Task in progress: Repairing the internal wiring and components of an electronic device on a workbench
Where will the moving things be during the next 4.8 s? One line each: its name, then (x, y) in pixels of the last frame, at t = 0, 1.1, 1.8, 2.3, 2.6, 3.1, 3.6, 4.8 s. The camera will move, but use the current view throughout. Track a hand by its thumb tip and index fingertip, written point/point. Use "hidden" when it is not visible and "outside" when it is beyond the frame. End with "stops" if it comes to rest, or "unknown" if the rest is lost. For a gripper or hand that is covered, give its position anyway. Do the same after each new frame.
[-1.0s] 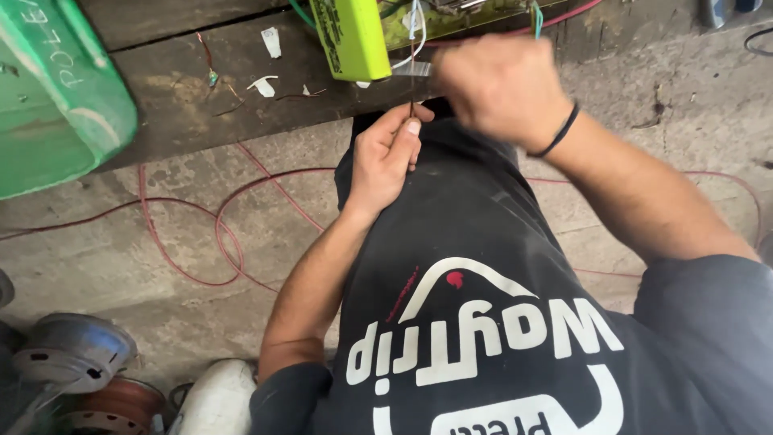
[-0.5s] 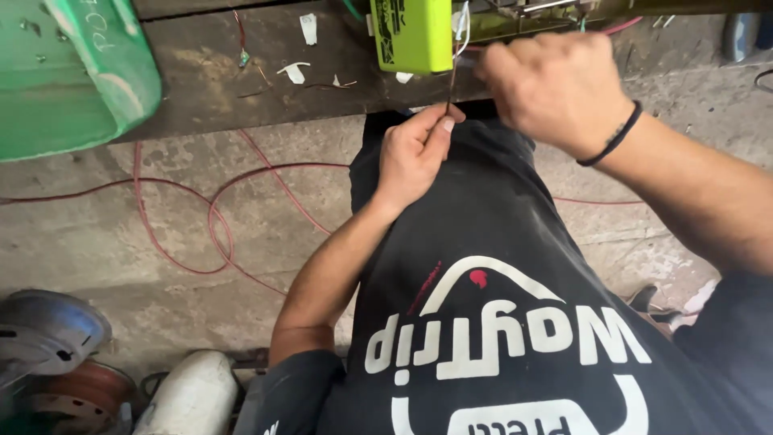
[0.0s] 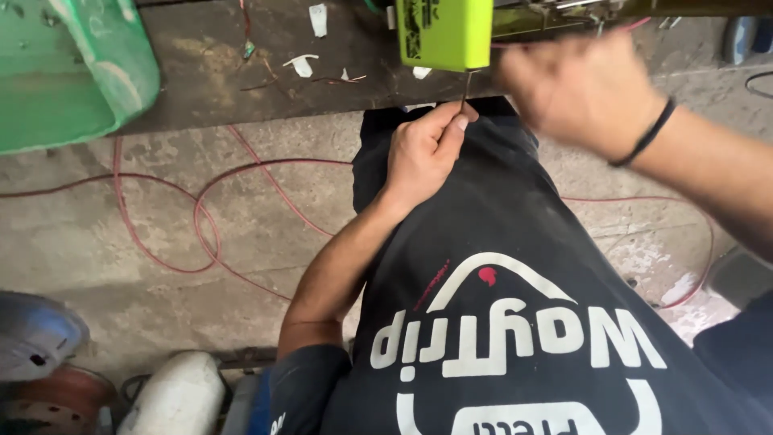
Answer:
stiff copper wire: (466, 89) (455, 68) (484, 78) (534, 52) (540, 44) (551, 27) (565, 6) hidden
grey sandpaper piece: (486, 81) (449, 63) (506, 64) (503, 61) (480, 40) (459, 35) (472, 39) (482, 27)
left hand: (461, 118)/(473, 119) (449, 115)/(461, 112) (486, 144)/(481, 113) (533, 98)/(532, 93) (507, 120)/(502, 113) (542, 79)/(529, 82) outside (529, 69)/(508, 62)
right hand: (524, 74)/(530, 74) (455, 68)/(448, 64) (493, 72)/(496, 59) (490, 70)/(501, 27) (460, 56)/(483, 6) (446, 41)/(464, 10) (455, 46)/(475, 3) (478, 48)/(484, 25)

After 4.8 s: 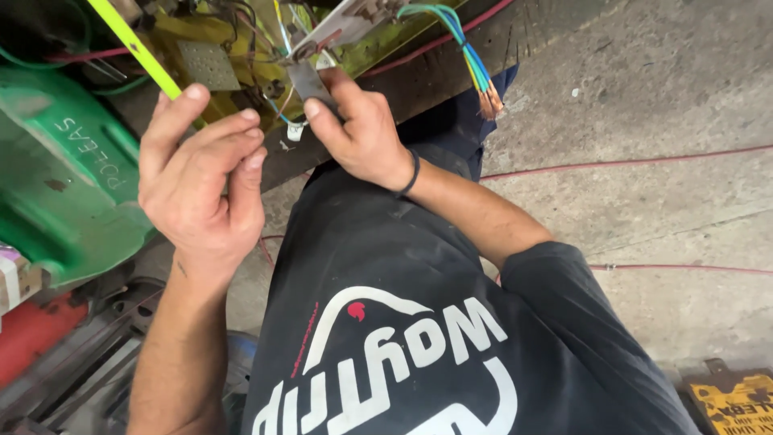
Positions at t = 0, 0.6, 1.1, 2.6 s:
stiff copper wire: hidden hidden (293, 121) (365, 97)
grey sandpaper piece: (310, 86) (302, 119) (397, 156) (325, 85)
left hand: (252, 149)/(257, 141) (249, 152)/(259, 145) (311, 177)/(317, 159) (390, 122)/(404, 116)
right hand: (311, 107)/(319, 80) (304, 138)/(307, 116) (396, 174)/(395, 163) (333, 64)/(337, 99)

